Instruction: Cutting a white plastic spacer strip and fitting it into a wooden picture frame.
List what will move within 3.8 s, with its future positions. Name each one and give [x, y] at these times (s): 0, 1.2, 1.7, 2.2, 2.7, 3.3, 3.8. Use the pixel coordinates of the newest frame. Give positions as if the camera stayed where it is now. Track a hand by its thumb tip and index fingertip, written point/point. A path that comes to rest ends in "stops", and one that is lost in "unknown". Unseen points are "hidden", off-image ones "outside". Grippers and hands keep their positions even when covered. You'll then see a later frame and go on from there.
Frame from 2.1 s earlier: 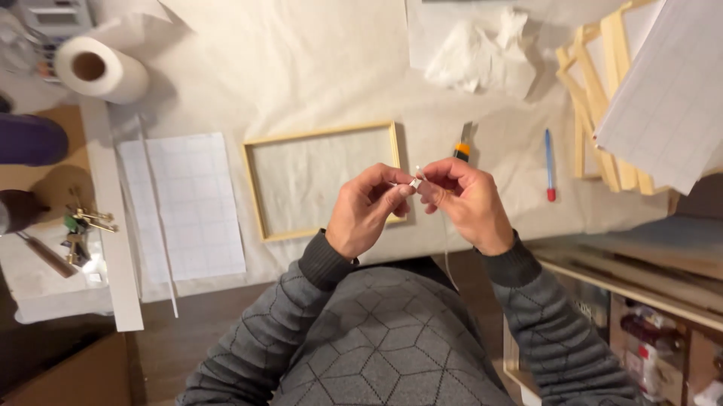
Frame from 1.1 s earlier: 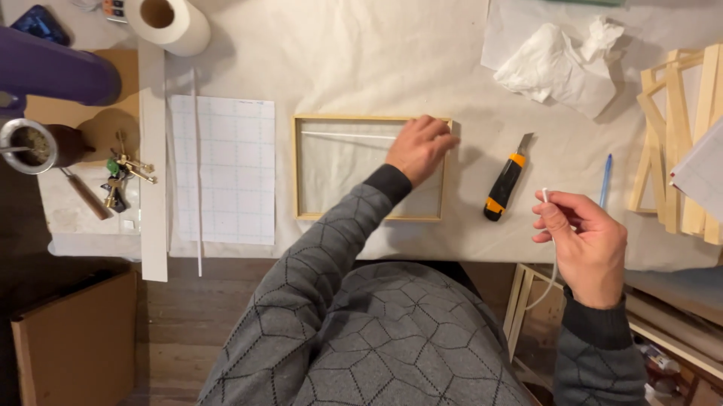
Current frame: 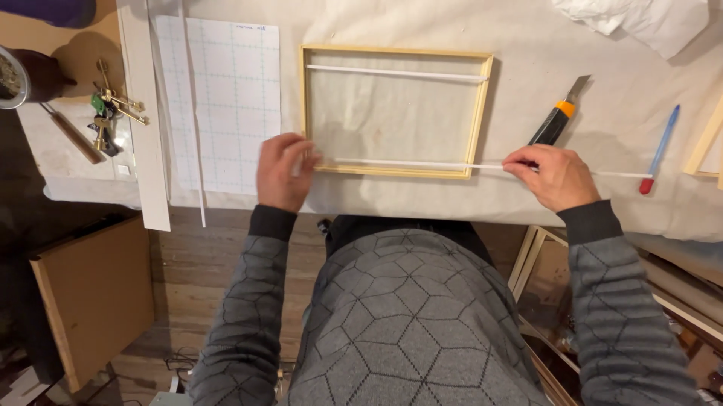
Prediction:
black and orange utility knife: [557, 118] [557, 118] [571, 121] [545, 182] [578, 220] [549, 221] [487, 223]
thin white plastic strip: [435, 165] [391, 174] [383, 173] stops
left hand: [314, 159]/[310, 150] [444, 189]/[452, 181] [444, 188]/[458, 176] [442, 188]/[460, 177] [443, 187]/[460, 174] stops
right hand: [508, 165]/[511, 163] [474, 176]/[489, 171] [549, 135]/[586, 123] [558, 199]/[557, 170] [557, 229]/[574, 217] [538, 224]/[555, 210] [470, 224]/[482, 205]

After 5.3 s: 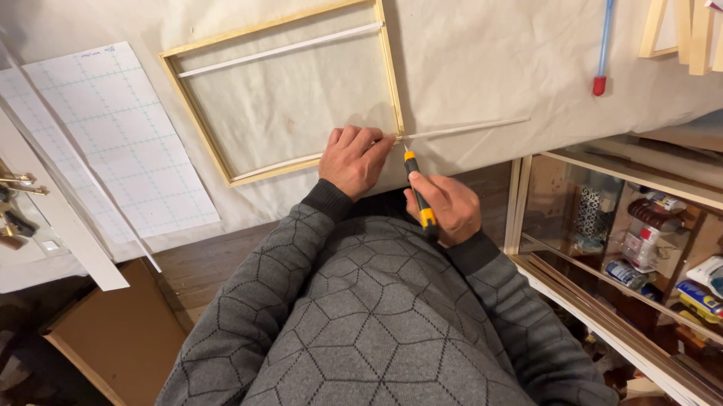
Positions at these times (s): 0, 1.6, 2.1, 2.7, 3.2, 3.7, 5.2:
black and orange utility knife: [418, 189] [482, 55] [481, 61] [482, 57] [490, 54] [489, 53] [480, 59]
thin white plastic strip: [313, 158] [298, 144] stops
left hand: [384, 151]/[392, 136] outside unknown
right hand: [410, 192]/[415, 175] [448, 84]/[459, 54] [445, 83]/[457, 57] [443, 81]/[458, 54] [453, 77]/[463, 53] [465, 79]/[460, 55] [471, 82]/[461, 53]

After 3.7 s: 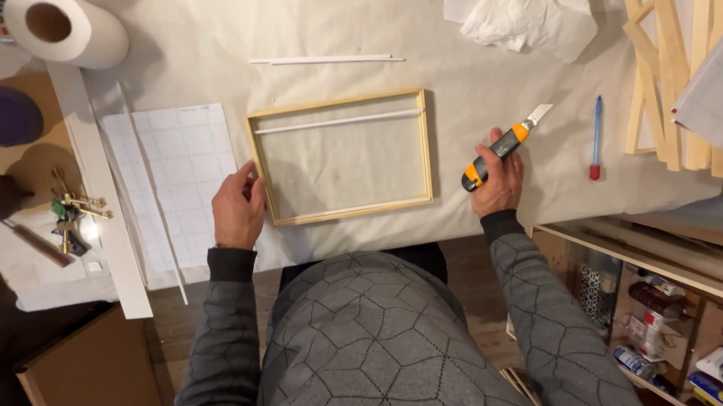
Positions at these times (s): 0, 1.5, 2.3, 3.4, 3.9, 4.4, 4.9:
black and orange utility knife: [503, 148] [493, 148] [487, 127] stops
long cream cardboard strip: [102, 189] [102, 189] [102, 189] [167, 220] [294, 228] [365, 209] [388, 210]
left hand: [264, 181]/[251, 165] [260, 182]/[253, 176] [317, 253]/[313, 249] [270, 294]/[266, 259] [349, 291]/[323, 280] [293, 256]/[289, 227] [280, 247]/[271, 218]
right hand: [483, 166]/[480, 147] [489, 168]/[482, 147] [461, 166]/[469, 145] [389, 248]/[384, 210] [443, 242]/[435, 231] [475, 208]/[472, 203] [497, 203]/[508, 206]

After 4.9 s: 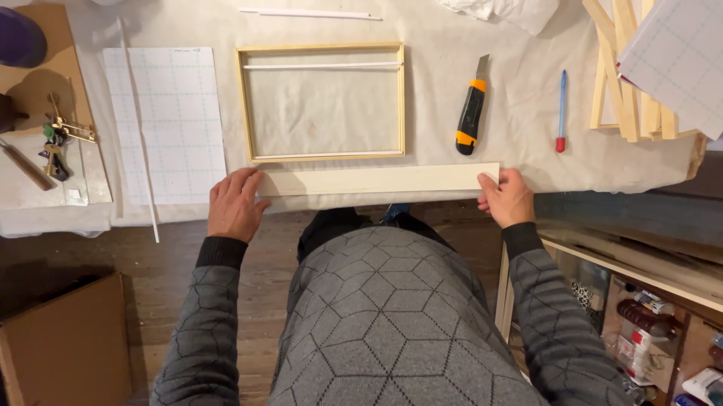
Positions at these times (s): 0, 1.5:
long cream cardboard strip: [375, 179] [384, 210]
left hand: [266, 205]/[260, 173] [314, 270]/[316, 258]
right hand: [480, 177]/[492, 182] [489, 189]/[519, 187]

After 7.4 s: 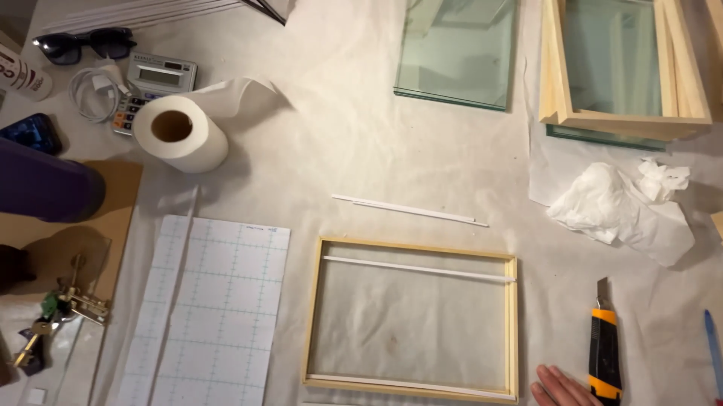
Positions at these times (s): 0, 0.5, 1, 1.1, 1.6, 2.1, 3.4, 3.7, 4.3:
right hand: [540, 394]/[534, 381] outside/[529, 369] outside/[534, 395] outside/[533, 401] outside outside/[522, 392] outside/[530, 381] outside/[518, 391] outside/[517, 375]

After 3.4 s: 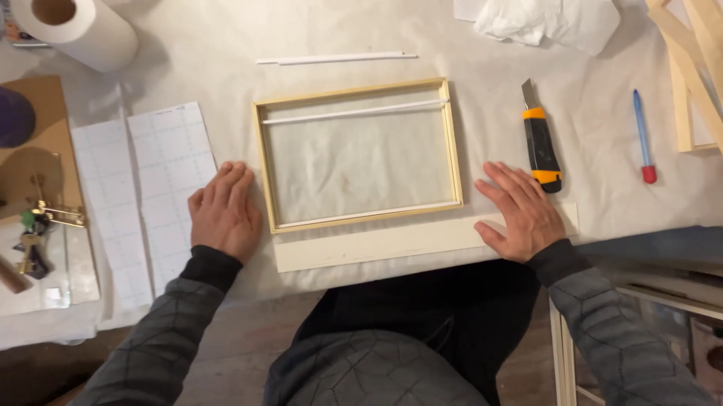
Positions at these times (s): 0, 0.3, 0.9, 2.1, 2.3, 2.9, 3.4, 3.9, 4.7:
black and orange utility knife: [540, 140] [540, 140] [540, 140] [540, 140] [540, 140] [540, 140] [540, 140] [571, 157] [456, 280]
thin white plastic strip: [368, 214] [368, 214] [368, 214] [382, 221] [383, 218] [365, 224] [367, 232] [339, 265] [339, 271]
left hand: [247, 205]/[250, 175] [249, 206]/[253, 187] [259, 207]/[261, 172] [311, 210]/[321, 198] [380, 228]/[389, 215] [468, 228]/[471, 219] [451, 227]/[457, 216] [415, 254]/[437, 236] [415, 254]/[439, 235]
right hand: [481, 226]/[482, 183] [476, 236]/[474, 198] [471, 226]/[472, 184] [468, 219]/[470, 203] [465, 220]/[463, 210] [501, 192]/[524, 176] [472, 220]/[474, 211] [556, 188]/[578, 165] [460, 313]/[466, 273]

